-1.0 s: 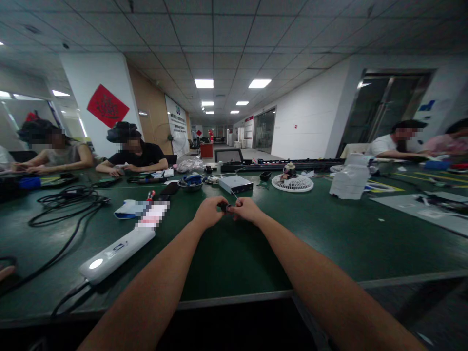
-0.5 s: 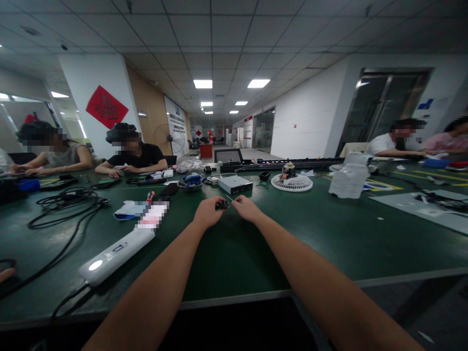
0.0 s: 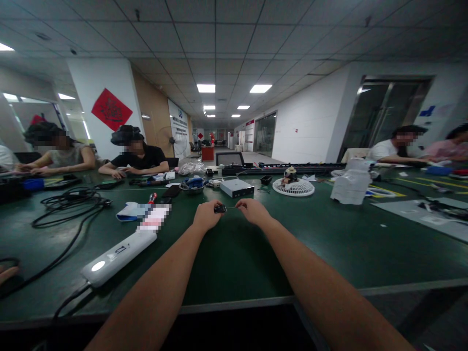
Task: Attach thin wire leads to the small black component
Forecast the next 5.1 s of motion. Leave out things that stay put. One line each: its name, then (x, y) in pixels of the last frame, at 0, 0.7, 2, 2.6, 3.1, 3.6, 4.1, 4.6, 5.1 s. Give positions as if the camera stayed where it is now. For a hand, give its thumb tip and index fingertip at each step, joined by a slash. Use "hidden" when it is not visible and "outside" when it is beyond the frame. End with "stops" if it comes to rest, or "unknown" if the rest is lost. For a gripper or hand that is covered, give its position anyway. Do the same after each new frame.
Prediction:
small round metal part: (224, 209) (226, 210) (233, 220) stops
left hand: (222, 214)/(223, 206) (222, 216)/(224, 207) (221, 213)/(222, 206) (223, 215)/(224, 205) (226, 217)/(228, 208) (227, 218)/(229, 211) (229, 216)/(233, 209) (228, 215)/(233, 207) (221, 214)/(222, 206)
right hand: (240, 207)/(236, 208) (239, 210)/(234, 211) (236, 209)/(239, 211) (235, 207)/(233, 207) (231, 209)/(229, 209) (231, 212)/(233, 212) (229, 209)/(233, 217) (229, 210)/(234, 217) (237, 208)/(234, 208)

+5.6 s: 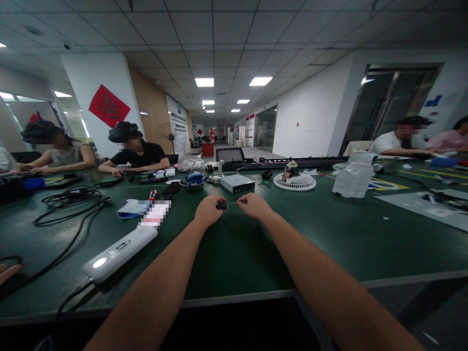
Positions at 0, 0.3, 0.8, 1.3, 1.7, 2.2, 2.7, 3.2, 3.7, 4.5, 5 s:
thin screwdriver: (237, 203) (237, 204) (237, 204) (237, 207) (237, 207) (238, 204) (230, 207) (236, 199) (242, 192) (238, 198) (234, 204)
small round metal part: (233, 215) (233, 215) (233, 215) (233, 215) (233, 215) (233, 215) (231, 212) (229, 210) (229, 200) hidden hidden
right hand: (238, 203)/(237, 204) (238, 204)/(236, 207) (238, 205)/(237, 207) (237, 208)/(236, 211) (237, 209)/(235, 212) (230, 213)/(241, 216) (225, 223)/(233, 219) (232, 211)/(238, 209) (234, 201)/(240, 202) (233, 205)/(240, 207) (239, 208)/(233, 206)

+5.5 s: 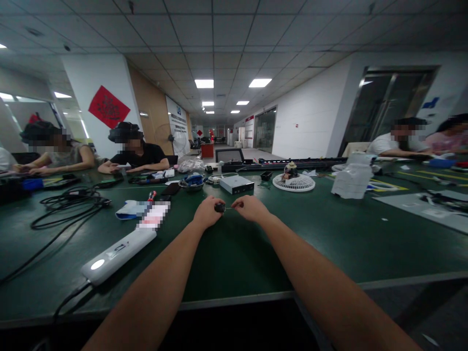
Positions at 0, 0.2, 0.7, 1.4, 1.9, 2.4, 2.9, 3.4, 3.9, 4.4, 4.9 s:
left hand: (222, 214)/(225, 205) (222, 213)/(225, 205) (223, 214)/(226, 206) (227, 215)/(226, 210) (225, 214)/(221, 212) (221, 214)/(219, 213) (221, 213)/(219, 212) (218, 214)/(219, 207) (229, 212)/(229, 209) (229, 215)/(228, 213) (229, 215)/(229, 214)
right hand: (236, 208)/(231, 208) (236, 210)/(231, 210) (237, 211)/(232, 210) (233, 211)/(229, 212) (234, 210)/(229, 210) (235, 212)/(229, 214) (229, 220)/(233, 218) (229, 209)/(231, 207) (226, 208)/(228, 207) (226, 213)/(227, 209) (225, 209)/(229, 208)

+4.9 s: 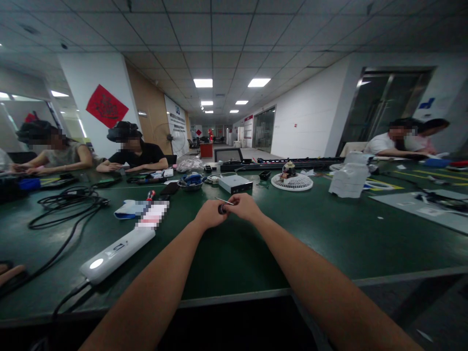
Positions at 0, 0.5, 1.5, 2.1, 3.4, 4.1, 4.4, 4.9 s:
left hand: (228, 214)/(227, 213) (220, 210)/(215, 212) (223, 212)/(219, 213) (223, 213)/(219, 213) (219, 211)/(215, 211) (225, 211)/(223, 212) (226, 213)/(225, 213) (220, 210)/(215, 211)
right hand: (223, 208)/(227, 207) (228, 208)/(227, 210) (230, 206)/(230, 209) (229, 211)/(231, 217) (225, 215)/(227, 213) (223, 208)/(227, 208) stops

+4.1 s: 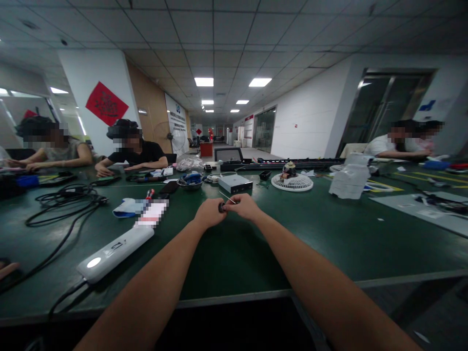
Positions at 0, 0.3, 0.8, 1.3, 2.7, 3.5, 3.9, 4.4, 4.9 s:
thin screwdriver: (231, 201) (230, 202) (229, 204) (231, 207) (235, 212) (230, 203) (231, 196) (232, 204) (232, 208)
right hand: (223, 208)/(227, 207) (223, 211)/(227, 206) (230, 207)/(229, 206) (231, 209)/(229, 210) (234, 224)/(236, 219) (225, 210)/(228, 208) (229, 201)/(229, 199) (232, 206)/(229, 206) (231, 209)/(229, 210)

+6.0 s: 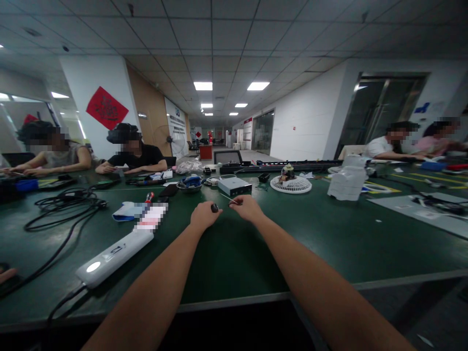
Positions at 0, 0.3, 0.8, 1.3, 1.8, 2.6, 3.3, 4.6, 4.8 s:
small black component: (214, 208) (220, 211) (222, 213) (222, 213) (217, 210) stops
thin screwdriver: (233, 200) (228, 202) (230, 204) (229, 204) (232, 205) (232, 209) stops
left hand: (221, 210)/(214, 211) (226, 214)/(220, 215) (227, 217)/(225, 216) (227, 217)/(225, 216) (222, 215)/(216, 213) stops
right hand: (230, 206)/(229, 205) (226, 210)/(225, 208) (223, 214)/(228, 212) (223, 214)/(229, 212) (233, 207)/(233, 207) (233, 211)/(232, 212) (230, 212)/(230, 213) (223, 218)/(228, 213) (225, 216)/(229, 213)

